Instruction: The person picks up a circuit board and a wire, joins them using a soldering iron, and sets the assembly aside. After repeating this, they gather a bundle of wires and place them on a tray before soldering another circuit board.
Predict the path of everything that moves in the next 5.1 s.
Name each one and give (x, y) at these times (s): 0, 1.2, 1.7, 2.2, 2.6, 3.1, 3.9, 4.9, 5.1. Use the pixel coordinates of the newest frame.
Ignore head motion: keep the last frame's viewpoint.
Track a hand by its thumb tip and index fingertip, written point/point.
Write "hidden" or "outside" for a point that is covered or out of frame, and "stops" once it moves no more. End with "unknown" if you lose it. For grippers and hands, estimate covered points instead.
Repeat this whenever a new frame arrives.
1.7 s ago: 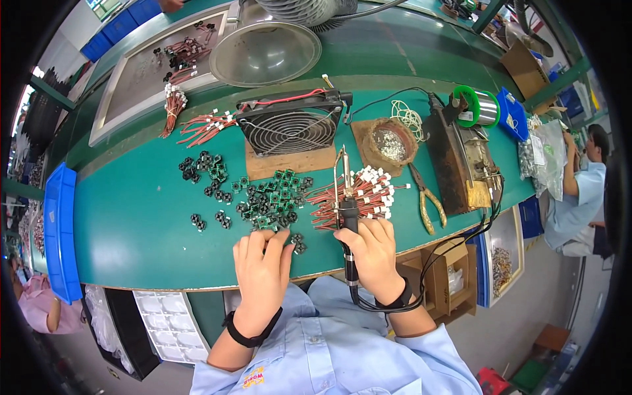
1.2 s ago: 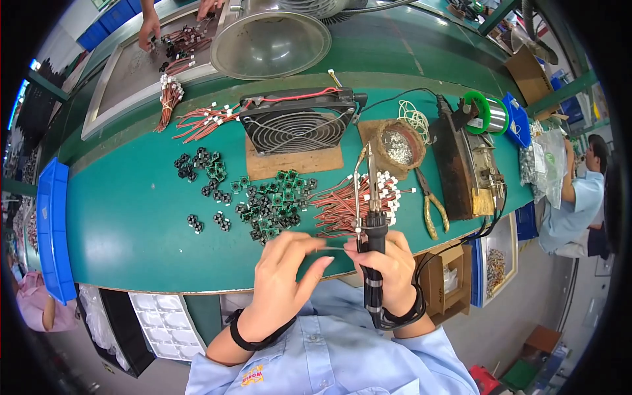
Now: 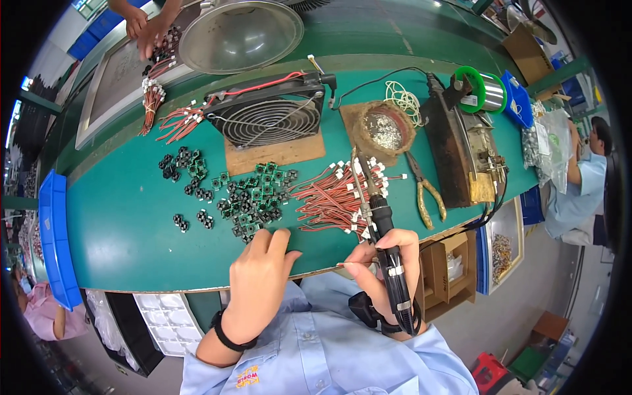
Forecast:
black soldering iron with solder feed tube: (383, 225) (313, 237) (314, 239) (313, 237) (310, 236) (309, 233) (308, 233) (327, 292) (319, 290)
small green circuit board with black sockets: hidden (272, 289) (272, 292) (271, 290) (272, 290) (272, 288) (278, 287) (243, 242) (244, 241)
red and black wire with white connector: (357, 263) (291, 291) (293, 293) (292, 292) (293, 290) (293, 289) (293, 282) (273, 216) (272, 213)
left hand: (294, 252)/(284, 234) (257, 289)/(284, 271) (257, 288)/(285, 273) (257, 287)/(282, 270) (259, 290)/(280, 272) (263, 290)/(280, 268) (270, 293)/(280, 270) (245, 246)/(240, 243) (244, 245)/(241, 242)
right hand: (346, 269)/(379, 244) (279, 297)/(309, 277) (282, 297)/(309, 277) (282, 295)/(309, 275) (281, 293)/(307, 268) (282, 293)/(305, 266) (294, 285)/(301, 262) (324, 321)/(331, 296) (320, 317)/(318, 299)

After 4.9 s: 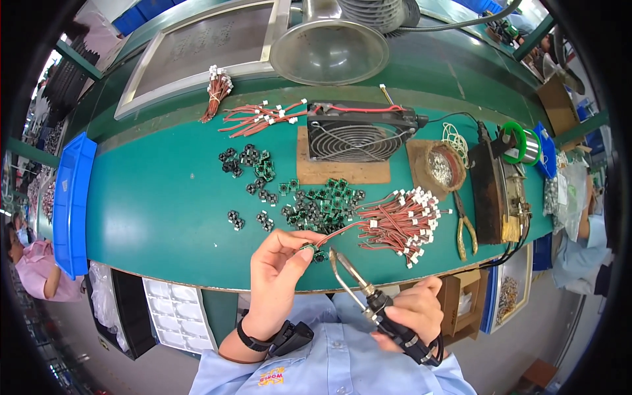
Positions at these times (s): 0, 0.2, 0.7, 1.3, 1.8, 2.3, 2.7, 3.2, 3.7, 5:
black soldering iron with solder feed tube: (380, 304) (372, 302) (370, 302) (371, 302) (369, 303) (369, 305) (421, 299) (447, 276) (411, 217) (412, 239)
small green circuit board with black sockets: (310, 250) (311, 249) (311, 250) (311, 251) (311, 249) (309, 251) (308, 253) (302, 266) (285, 268) (332, 281)
red and black wire with white connector: (345, 229) (343, 226) (341, 226) (342, 227) (344, 230) (346, 236) (348, 241) (348, 257) (318, 243) (358, 268)
right hand: (370, 332)/(388, 308) (365, 329)/(373, 310) (365, 328)/(373, 308) (365, 327)/(375, 308) (364, 327)/(372, 311) (364, 330)/(371, 314) (403, 324)/(429, 305) (425, 272)/(442, 262) (395, 228)/(400, 222) (366, 285)/(402, 259)

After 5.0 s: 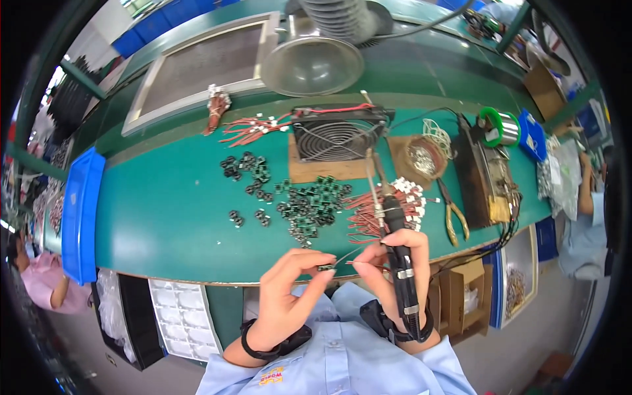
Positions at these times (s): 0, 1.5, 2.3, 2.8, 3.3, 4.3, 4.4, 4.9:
black soldering iron with solder feed tube: (394, 222) (372, 240) (369, 236) (369, 236) (369, 236) (421, 247) (421, 260) (370, 302)
small green circuit board with black sockets: (325, 268) (325, 275) (326, 273) (325, 273) (325, 273) (308, 253) (302, 247) (303, 246)
red and black wire with white connector: (349, 254) (340, 270) (340, 269) (339, 269) (339, 270) (325, 230) (315, 225) (310, 223)
red and black wire with white connector: (366, 265) (348, 287) (350, 284) (350, 284) (350, 284) (350, 244) (341, 235) (335, 228)
left hand: (326, 276)/(327, 258) (311, 270)/(333, 257) (313, 271)/(331, 256) (313, 272)/(329, 257) (313, 273)/(327, 258) (308, 256)/(312, 251) (298, 246)/(301, 244) (302, 250)/(299, 245)
right hand: (357, 269)/(386, 240) (338, 292)/(363, 263) (338, 290)/(363, 259) (339, 290)/(363, 259) (340, 290)/(364, 260) (374, 299)/(405, 257) (386, 331)/(423, 277) (362, 331)/(367, 312)

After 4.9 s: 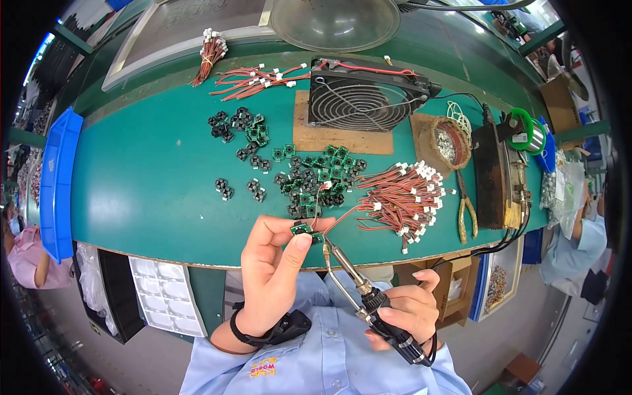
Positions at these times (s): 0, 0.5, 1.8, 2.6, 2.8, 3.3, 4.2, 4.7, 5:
black soldering iron with solder feed tube: (375, 299) (377, 299) (378, 300) (460, 222) (472, 221) (410, 315) (401, 311) (476, 212) (468, 250)
small green circuit board with black sockets: (307, 232) (310, 232) (314, 236) (306, 238) (321, 250) (325, 256) (329, 257) (182, 229) (168, 218)
red and black wire with white connector: (317, 203) (319, 204) (320, 206) (323, 212) (349, 237) (337, 242) (339, 249) (207, 206) (183, 195)
red and black wire with white connector: (349, 212) (349, 213) (350, 214) (353, 226) (368, 262) (351, 264) (353, 267) (217, 219) (193, 199)
left hand: (306, 237)/(301, 229) (309, 237)/(305, 230) (314, 241)/(308, 234) (304, 240)/(302, 232) (312, 242)/(319, 243) (325, 254)/(323, 252) (326, 264)/(321, 256) (173, 226)/(182, 221) (162, 215)/(167, 213)
right hand: (361, 327)/(374, 312) (362, 328)/(376, 309) (364, 328)/(378, 310) (443, 231)/(470, 207) (460, 240)/(480, 216) (416, 349)/(434, 312) (401, 342)/(413, 314) (465, 238)/(483, 211) (481, 286)/(481, 245)

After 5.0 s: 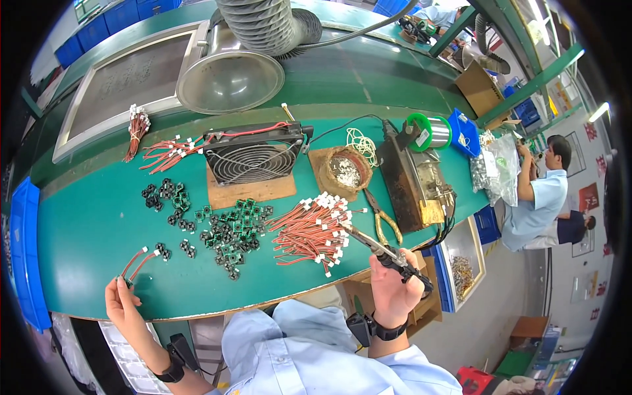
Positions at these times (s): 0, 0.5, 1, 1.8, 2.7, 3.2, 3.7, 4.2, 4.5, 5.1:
black soldering iron with solder feed tube: (388, 257) (379, 267) (270, 269) (220, 276) (334, 274) (348, 281) (348, 283) (349, 285) (349, 284) (340, 284)
small green circuit board with black sockets: (125, 282) (122, 269) stops
slim metal tweezers: hidden hidden hidden hidden hidden (406, 250) (398, 247) (394, 241) stops
left hand: (120, 281)/(124, 279) (150, 300)/(147, 286) (297, 301)/(300, 275) (252, 290)/(238, 256) (342, 305)/(341, 288) (352, 313)/(333, 302) (352, 313)/(333, 304) (354, 314)/(334, 306) (353, 311)/(333, 307) (341, 314)/(329, 306)
right hand: (412, 285)/(402, 248) (390, 301)/(390, 267) (304, 345)/(307, 308) (374, 354)/(364, 359) (417, 179)/(418, 166) (416, 266)/(417, 254) (401, 255)/(403, 247) (398, 249)/(401, 243) (401, 247)/(404, 242) (395, 251)/(398, 249)

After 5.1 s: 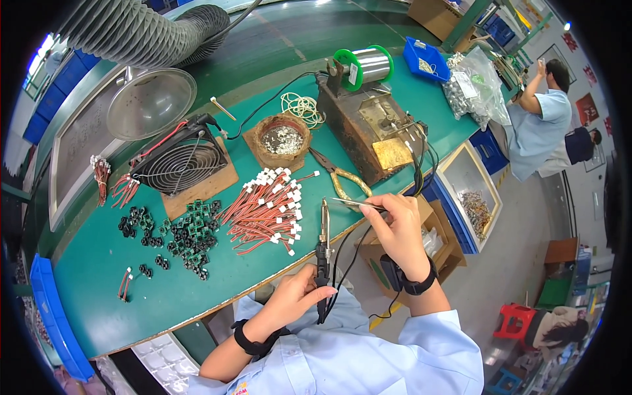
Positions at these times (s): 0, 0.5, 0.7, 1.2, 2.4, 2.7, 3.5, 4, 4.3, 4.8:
black soldering iron with solder feed tube: (322, 259) (325, 260) (323, 260) (324, 257) (243, 230) (275, 241) (304, 212) (299, 226) (268, 249) (301, 207)
slim metal tweezers: (359, 204) (366, 185) (368, 197) (362, 178) (347, 175) stops
red and black wire with white connector: hidden hidden hidden hidden hidden hidden (256, 247) (253, 261) (253, 278) (225, 261)
left hand: (330, 291)/(316, 284) (335, 293)/(315, 288) (341, 291)/(313, 285) (337, 291)/(314, 282) (264, 251)/(275, 219) (287, 269)/(287, 233) (245, 271)/(239, 257) (240, 279)/(237, 273) (244, 300)/(242, 283) (216, 288)/(210, 276)
right hand: (366, 210)/(371, 206) (373, 198)/(379, 196) (379, 202)/(384, 198) (383, 189)/(380, 183) (293, 315)/(304, 239) (284, 287)/(295, 236) (293, 245)/(296, 233) (285, 263)/(287, 254) (263, 277)/(257, 272) (287, 241)/(282, 233)

